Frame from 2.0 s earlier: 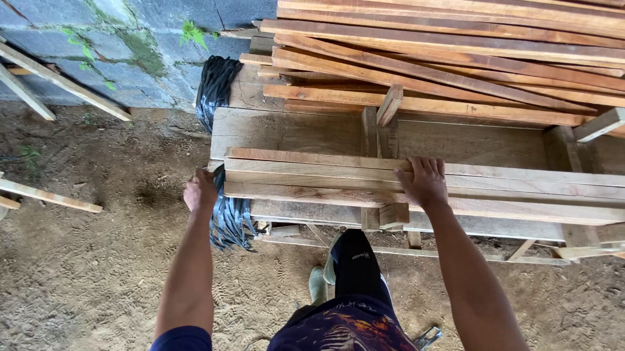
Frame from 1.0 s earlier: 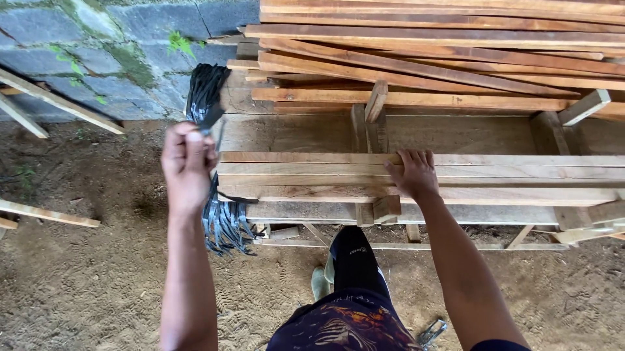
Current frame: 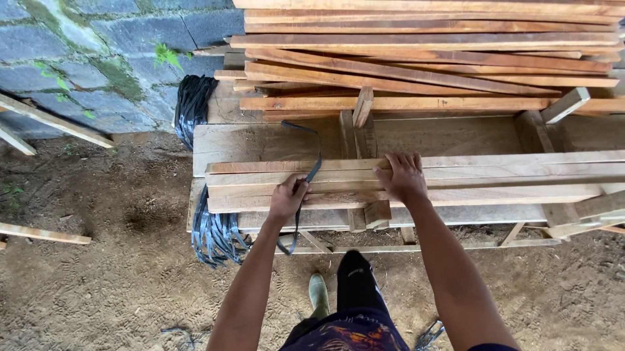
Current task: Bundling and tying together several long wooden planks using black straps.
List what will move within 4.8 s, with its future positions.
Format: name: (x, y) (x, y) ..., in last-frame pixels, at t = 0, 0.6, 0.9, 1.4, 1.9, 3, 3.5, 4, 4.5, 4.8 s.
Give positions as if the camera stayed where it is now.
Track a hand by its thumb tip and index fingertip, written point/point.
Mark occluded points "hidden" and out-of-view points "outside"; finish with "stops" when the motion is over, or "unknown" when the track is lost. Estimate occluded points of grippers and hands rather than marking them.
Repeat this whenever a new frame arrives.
black strap: (310, 177) (340, 171) (399, 164) (486, 161) (459, 154) (470, 164) (455, 162) (464, 152) (451, 146) (452, 152)
left hand: (311, 185)/(312, 178) (344, 180)/(341, 175) (414, 172)/(403, 167) (462, 143)/(462, 156) (420, 155)/(414, 155) (438, 220)/(435, 213) (404, 225)/(400, 210) (405, 214)/(396, 213) (405, 217)/(404, 204) (408, 209)/(411, 205)
right hand: (375, 171)/(386, 154) (386, 171)/(387, 167) (414, 157)/(407, 171) (477, 169)/(476, 173) (517, 165)/(512, 166) (428, 156)/(420, 154) (404, 162)/(402, 164) (403, 157)/(399, 160) (393, 143)/(395, 140) (401, 155)/(402, 139)

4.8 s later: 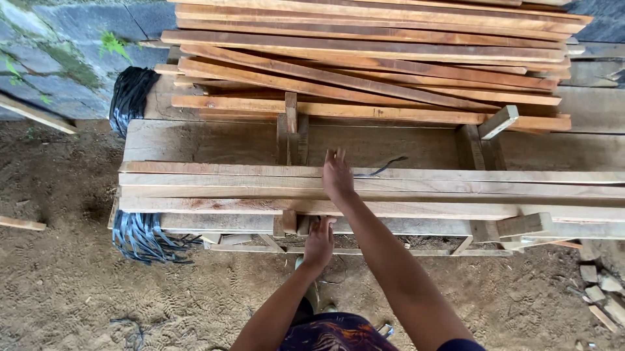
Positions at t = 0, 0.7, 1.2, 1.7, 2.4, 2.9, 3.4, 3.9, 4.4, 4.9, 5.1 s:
black strap: (376, 173) (327, 204) (327, 210) (325, 189) (325, 179) (330, 164) (332, 168) (330, 166) (329, 174) stops
left hand: (329, 228)/(333, 223) (323, 245)/(329, 240) (317, 246)/(323, 237) (321, 210)/(328, 201) (323, 190)/(315, 194) (329, 172)/(325, 176) (332, 150)/(329, 159) (330, 147)/(328, 156) (327, 141)/(324, 150) (330, 135)/(324, 143) (326, 138)/(323, 139)
right hand: (329, 171)/(330, 155) (326, 222)/(322, 217) (329, 224)/(320, 224) (325, 190)/(323, 188) (330, 165)/(328, 171) (333, 135)/(330, 141) (334, 135)/(331, 143) (332, 135)/(330, 141) (331, 149)/(328, 154) (333, 162)/(326, 163) (331, 161)/(326, 165)

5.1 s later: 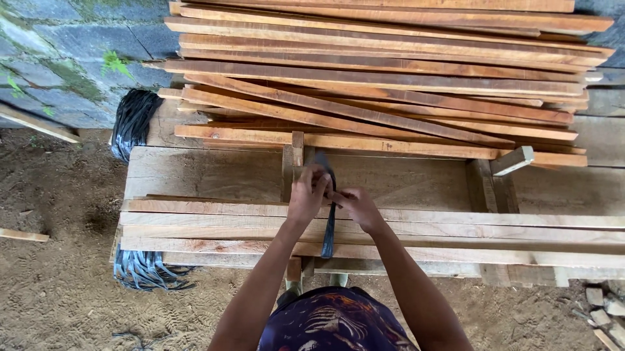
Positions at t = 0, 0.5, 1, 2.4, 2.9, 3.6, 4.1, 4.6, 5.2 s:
black strap: (332, 210) (332, 204) (323, 212) (328, 209) (328, 212) (321, 211) (324, 216) stops
left hand: (328, 174)/(325, 173) (332, 203)/(335, 216) (323, 198)/(327, 207) (311, 181)/(321, 187) (314, 183)/(317, 197) (308, 195)/(309, 208) (308, 193)/(309, 207) (310, 203)/(317, 206) (314, 199)/(306, 219)
right hand: (333, 194)/(328, 196) (332, 187)/(333, 195) (339, 203)/(335, 202) (334, 185)/(333, 184) (332, 161)/(331, 169) (316, 165)/(318, 171) (323, 176)/(324, 177) (332, 175)/(325, 184) (322, 172)/(327, 181)

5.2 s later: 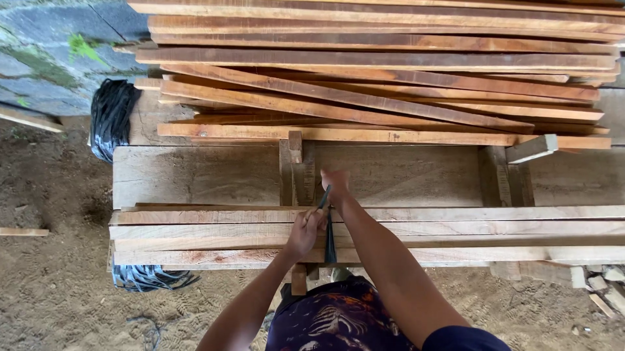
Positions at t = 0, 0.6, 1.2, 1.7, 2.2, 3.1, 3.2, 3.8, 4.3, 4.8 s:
left hand: (320, 208)/(313, 230) (319, 202)/(321, 222) (324, 211)/(318, 232) (319, 213)/(320, 230) (318, 206)/(319, 225) (319, 206)/(319, 229) (318, 200)/(315, 223) (318, 205)/(314, 227) (317, 201)/(317, 224) (322, 196)/(319, 210)
right hand: (325, 168)/(331, 178) (323, 169)/(325, 181) (326, 170)/(324, 181) (320, 171)/(321, 183) (328, 167)/(325, 181) (323, 169)/(323, 182) (324, 168)/(329, 180) (325, 168)/(327, 180) (322, 170)/(324, 183) (351, 180)/(353, 193)

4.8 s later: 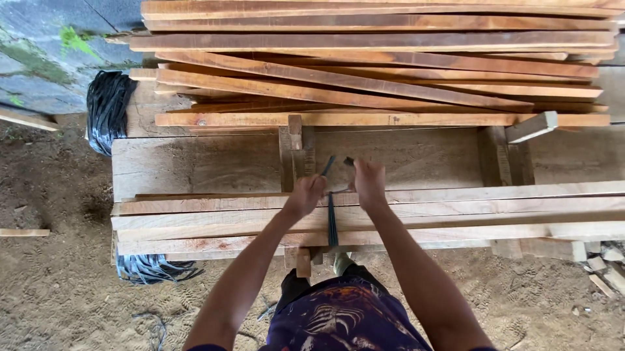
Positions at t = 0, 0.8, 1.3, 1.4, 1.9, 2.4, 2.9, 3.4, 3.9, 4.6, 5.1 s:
black strap: (331, 213) (333, 227) (334, 227) (334, 227) (339, 230) (339, 232) (337, 231) (335, 229) (336, 233) (337, 226) (337, 225)
left hand: (326, 181)/(323, 195) (310, 185)/(320, 199) (325, 196)/(324, 206) (323, 195)/(325, 205) (336, 196)/(331, 202) (337, 208)/(330, 203) (334, 205)/(329, 203) (335, 202)/(328, 202) (332, 211)/(316, 205) (332, 205)/(318, 204) (325, 208)/(329, 206)
right hand: (354, 164)/(357, 176) (333, 217)/(330, 200) (334, 221)/(328, 204) (334, 221)/(328, 203) (356, 214)/(342, 210) (346, 197)/(346, 186) (332, 197)/(333, 179) (333, 213)/(330, 203) (335, 213)/(332, 205) (333, 207)/(333, 206) (333, 208)/(334, 211)

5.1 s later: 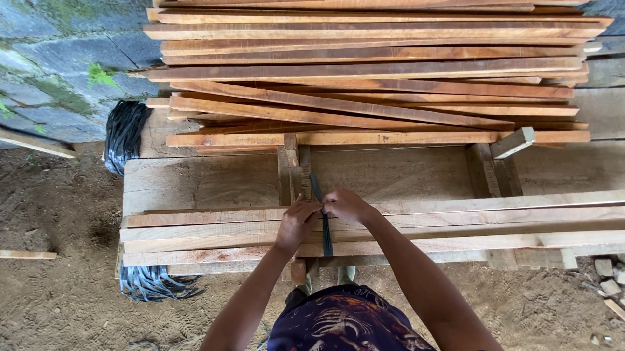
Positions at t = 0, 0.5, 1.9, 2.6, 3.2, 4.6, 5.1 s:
bundle of pale wooden planks: (374, 228) (374, 228) (374, 228) (383, 230) (378, 222) (355, 217) (356, 217)
left hand: (318, 211)/(321, 208) (322, 212)/(323, 209) (321, 219)/(317, 225) (312, 210)/(315, 205) (289, 222)/(277, 197) (235, 251)/(232, 249) (181, 249)/(177, 249)
right hand: (325, 211)/(327, 215) (330, 206)/(326, 209) (326, 190)/(329, 187) (349, 202)/(356, 208) (352, 216)/(359, 194) (350, 212)/(369, 189) (347, 214)/(366, 189)

